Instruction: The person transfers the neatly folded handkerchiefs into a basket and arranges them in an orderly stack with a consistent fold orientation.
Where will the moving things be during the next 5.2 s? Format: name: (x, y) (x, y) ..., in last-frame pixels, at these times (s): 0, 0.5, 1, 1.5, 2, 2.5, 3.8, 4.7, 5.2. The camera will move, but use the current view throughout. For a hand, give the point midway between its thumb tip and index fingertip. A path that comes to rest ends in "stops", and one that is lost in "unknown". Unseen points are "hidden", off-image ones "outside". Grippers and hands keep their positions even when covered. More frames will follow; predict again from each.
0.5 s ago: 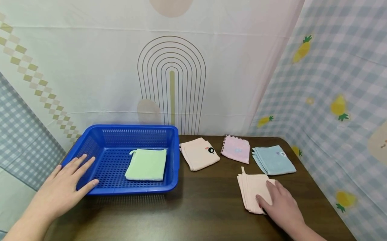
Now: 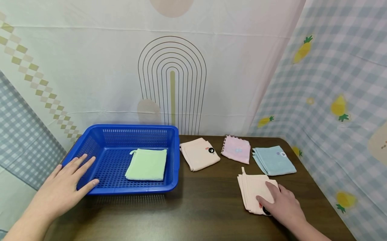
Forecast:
folded pale pink handkerchief with cartoon eye: (260, 195) (260, 195) (260, 195) (260, 194) (260, 194) (260, 193) (261, 189) (259, 186) (256, 183)
right hand: (263, 189) (261, 189) (260, 188) (260, 188) (260, 189) (261, 188) (266, 182) (264, 178) (261, 175)

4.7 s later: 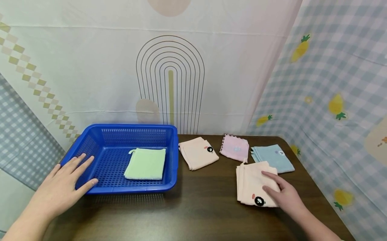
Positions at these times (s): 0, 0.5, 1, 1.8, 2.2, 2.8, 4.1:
folded pale pink handkerchief with cartoon eye: (257, 185) (254, 182) (250, 178) (244, 176) (240, 173) (235, 169) (216, 163)
right hand: (262, 176) (259, 174) (256, 171) (250, 168) (246, 166) (241, 163) (224, 157)

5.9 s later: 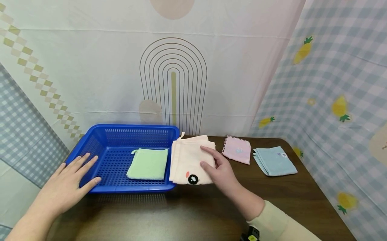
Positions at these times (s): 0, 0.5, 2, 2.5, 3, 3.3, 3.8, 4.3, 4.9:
folded pale pink handkerchief with cartoon eye: (193, 161) (187, 160) (175, 156) (171, 156) (168, 156) (165, 156) (161, 156) (158, 156) (153, 154)
right hand: (202, 154) (196, 154) (185, 151) (181, 150) (177, 150) (174, 149) (169, 150) (165, 150) (159, 148)

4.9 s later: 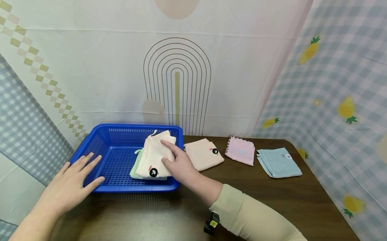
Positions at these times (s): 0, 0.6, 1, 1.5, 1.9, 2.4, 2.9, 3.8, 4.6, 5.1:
folded pale pink handkerchief with cartoon eye: (156, 155) (152, 153) (150, 153) (148, 153) (146, 154) (145, 156) (145, 156) (146, 157) (147, 161) (148, 162)
right hand: (162, 148) (158, 146) (155, 146) (152, 146) (149, 147) (148, 149) (146, 148) (149, 150) (154, 153) (154, 152)

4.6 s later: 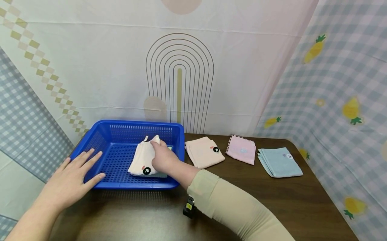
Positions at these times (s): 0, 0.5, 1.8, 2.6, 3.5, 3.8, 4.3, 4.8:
right hand: (154, 150) (155, 149) (151, 147) (157, 154) (171, 158) (177, 159) (185, 162) (191, 164)

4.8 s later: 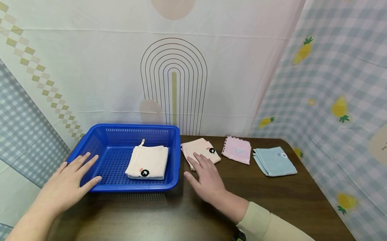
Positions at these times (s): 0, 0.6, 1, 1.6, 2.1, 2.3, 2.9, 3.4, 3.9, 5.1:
right hand: (187, 164) (191, 165) (194, 165) (195, 166) (196, 165) (197, 164) (201, 160) unknown

